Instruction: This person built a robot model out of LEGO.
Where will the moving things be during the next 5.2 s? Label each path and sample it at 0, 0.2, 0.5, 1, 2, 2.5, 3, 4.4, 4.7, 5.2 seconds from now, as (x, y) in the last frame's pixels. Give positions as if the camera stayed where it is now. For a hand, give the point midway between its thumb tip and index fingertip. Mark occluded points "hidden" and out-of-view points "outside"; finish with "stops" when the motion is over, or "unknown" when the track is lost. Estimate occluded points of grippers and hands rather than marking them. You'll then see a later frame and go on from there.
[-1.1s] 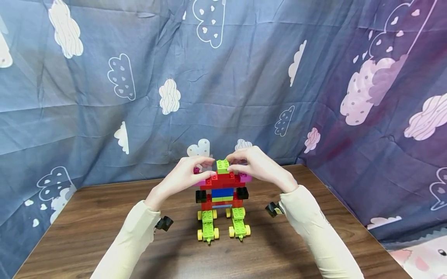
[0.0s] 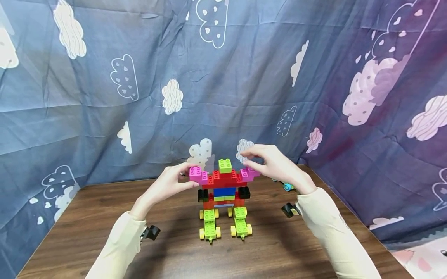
lime green LEGO car base with blue wheels: (286, 184) (286, 184) (286, 184) (286, 184) (287, 184) (291, 191) (291, 193) (291, 159) (284, 152) (264, 150)
right hand: (250, 161) (260, 158) (272, 158) (285, 170) (293, 189) (298, 189) (298, 193) (300, 158) (292, 151) (272, 148)

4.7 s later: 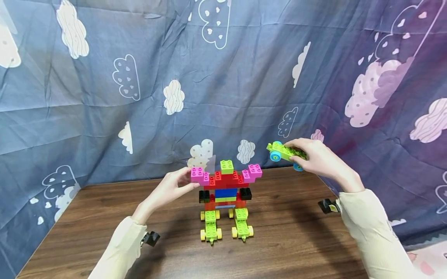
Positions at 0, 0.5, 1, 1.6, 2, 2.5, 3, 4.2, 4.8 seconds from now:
lime green LEGO car base with blue wheels: (288, 154) (267, 152) (247, 154) (231, 160) (227, 162) stops
right hand: (294, 153) (274, 150) (255, 153) (238, 159) (234, 161) (233, 162) stops

